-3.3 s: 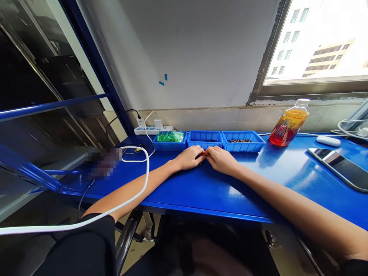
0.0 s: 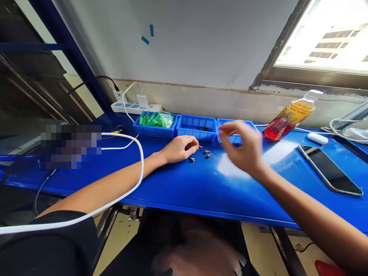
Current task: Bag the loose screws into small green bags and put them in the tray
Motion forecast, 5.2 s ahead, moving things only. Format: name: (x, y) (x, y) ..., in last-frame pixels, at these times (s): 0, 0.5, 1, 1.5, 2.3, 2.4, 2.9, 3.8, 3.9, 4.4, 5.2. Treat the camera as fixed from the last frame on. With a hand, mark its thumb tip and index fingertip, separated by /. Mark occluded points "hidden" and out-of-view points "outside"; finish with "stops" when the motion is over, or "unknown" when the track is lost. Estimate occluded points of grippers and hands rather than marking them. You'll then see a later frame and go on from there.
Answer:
black screw with silver nut: (200, 147) (199, 148) (201, 149) (202, 151) (218, 158) stops
black screw with silver nut: (192, 159) (192, 159) (192, 159) (192, 159) (192, 159) (193, 157) (186, 151) (185, 160) (185, 159) (184, 160) (186, 154)
left hand: (198, 148)/(197, 149) (201, 147)/(201, 150) (200, 150)/(200, 150) (199, 148)/(199, 152) (192, 162)/(195, 160) (192, 158)/(194, 159) (184, 151)/(186, 154) (184, 160)/(182, 161) (184, 158)/(182, 162) (185, 161)/(181, 165) (189, 152)/(182, 159)
right hand: (211, 140)/(210, 135) (204, 147)/(200, 147) (205, 144)/(203, 148) (202, 147)/(200, 149) (213, 142)/(210, 144) (211, 145)/(209, 149) (187, 150)/(189, 151) (188, 158)/(189, 164) (187, 159)/(188, 162) (187, 158)/(189, 165) (190, 151)/(187, 154)

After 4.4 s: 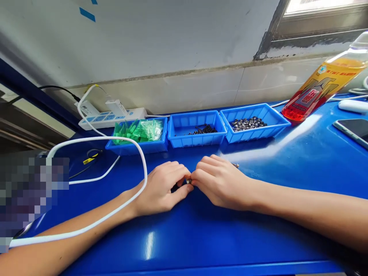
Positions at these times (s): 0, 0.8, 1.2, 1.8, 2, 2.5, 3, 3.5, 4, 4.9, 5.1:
black screw with silver nut: (189, 181) (190, 173) (190, 169) (191, 167) hidden hidden hidden hidden hidden hidden hidden
left hand: (190, 185)/(186, 190) (193, 171)/(185, 180) (196, 174)/(187, 178) (193, 170)/(186, 178) (193, 174)/(192, 174) (212, 189)/(224, 162) (225, 193)/(232, 177) (224, 189)/(228, 176) (223, 190)/(226, 180) (215, 176)/(219, 173) (215, 178)/(220, 173)
right hand: (194, 181)/(197, 186) (194, 169)/(190, 172) (191, 168)/(195, 173) (196, 166)/(194, 170) (232, 133)/(229, 140) (240, 118)/(237, 119) (223, 142)/(218, 147) (212, 163)/(209, 166) (212, 161)/(209, 165) (208, 161)/(207, 163) (207, 160)/(207, 162)

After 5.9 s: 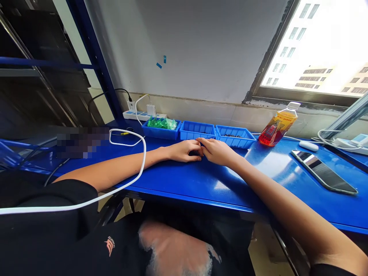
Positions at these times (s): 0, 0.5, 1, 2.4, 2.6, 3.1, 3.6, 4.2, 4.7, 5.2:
black screw with silver nut: (216, 157) (216, 157) (216, 157) (216, 157) (216, 157) (214, 154) (199, 150) (200, 147) stops
left hand: (200, 159)/(199, 160) (198, 145)/(199, 148) (198, 146)/(198, 144) (198, 143)/(197, 150) (199, 148)/(200, 149) (198, 152)/(200, 152) (199, 153)/(195, 154) (200, 148)/(198, 151) (201, 149)/(199, 149) (199, 147)/(197, 152)
right hand: (202, 148)/(197, 144) (203, 147)/(199, 146) (201, 146)/(200, 145) (201, 144)/(201, 148) (219, 128)/(219, 131) (214, 156)/(211, 154) (201, 152)/(198, 153) (201, 146)/(195, 148) (203, 143)/(201, 147) (203, 145)/(200, 148)

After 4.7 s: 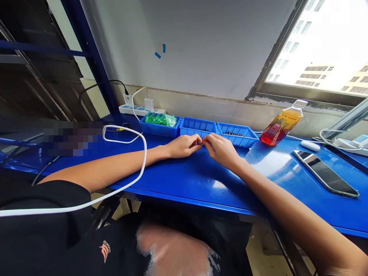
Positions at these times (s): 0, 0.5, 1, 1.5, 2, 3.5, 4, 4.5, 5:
pile of black screws: hidden hidden hidden (201, 135) (205, 134) (199, 142) stops
left hand: (202, 147)/(200, 147) (200, 145)/(198, 150) (196, 139)/(198, 130) (190, 139)/(193, 138) (198, 145)/(198, 141) (198, 147)/(199, 139) (198, 149)/(200, 138) (200, 149)/(199, 139) (200, 148)/(200, 136)
right hand: (204, 141)/(202, 146) (204, 143)/(201, 146) (237, 126)/(238, 124) (204, 145)/(202, 136) (208, 144)/(203, 143) (201, 150)/(197, 138) (200, 149)/(200, 136) (200, 151)/(199, 142) (201, 150)/(199, 140)

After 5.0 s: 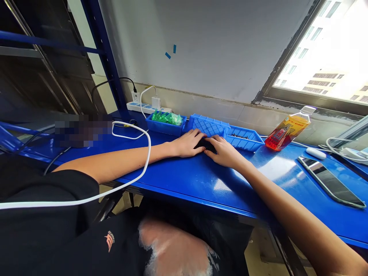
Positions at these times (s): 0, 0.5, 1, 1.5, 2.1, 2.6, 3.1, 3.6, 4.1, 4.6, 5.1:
left hand: (204, 148)/(205, 137) (204, 148)/(206, 138) (203, 148)/(209, 137) (203, 148)/(211, 134) (204, 148)/(211, 133) (205, 148)/(206, 134) (209, 146)/(212, 139) (210, 142)/(206, 134) (208, 140)/(201, 131) (208, 143)/(205, 137) (208, 140)/(205, 131)
right hand: (205, 151)/(203, 140) (205, 149)/(204, 140) (205, 149)/(205, 140) (205, 149)/(205, 137) (205, 149)/(204, 137) (204, 149)/(205, 132) (205, 150)/(205, 129) (206, 147)/(207, 131) (206, 148)/(206, 134) (217, 137)/(222, 123) (218, 136)/(221, 137)

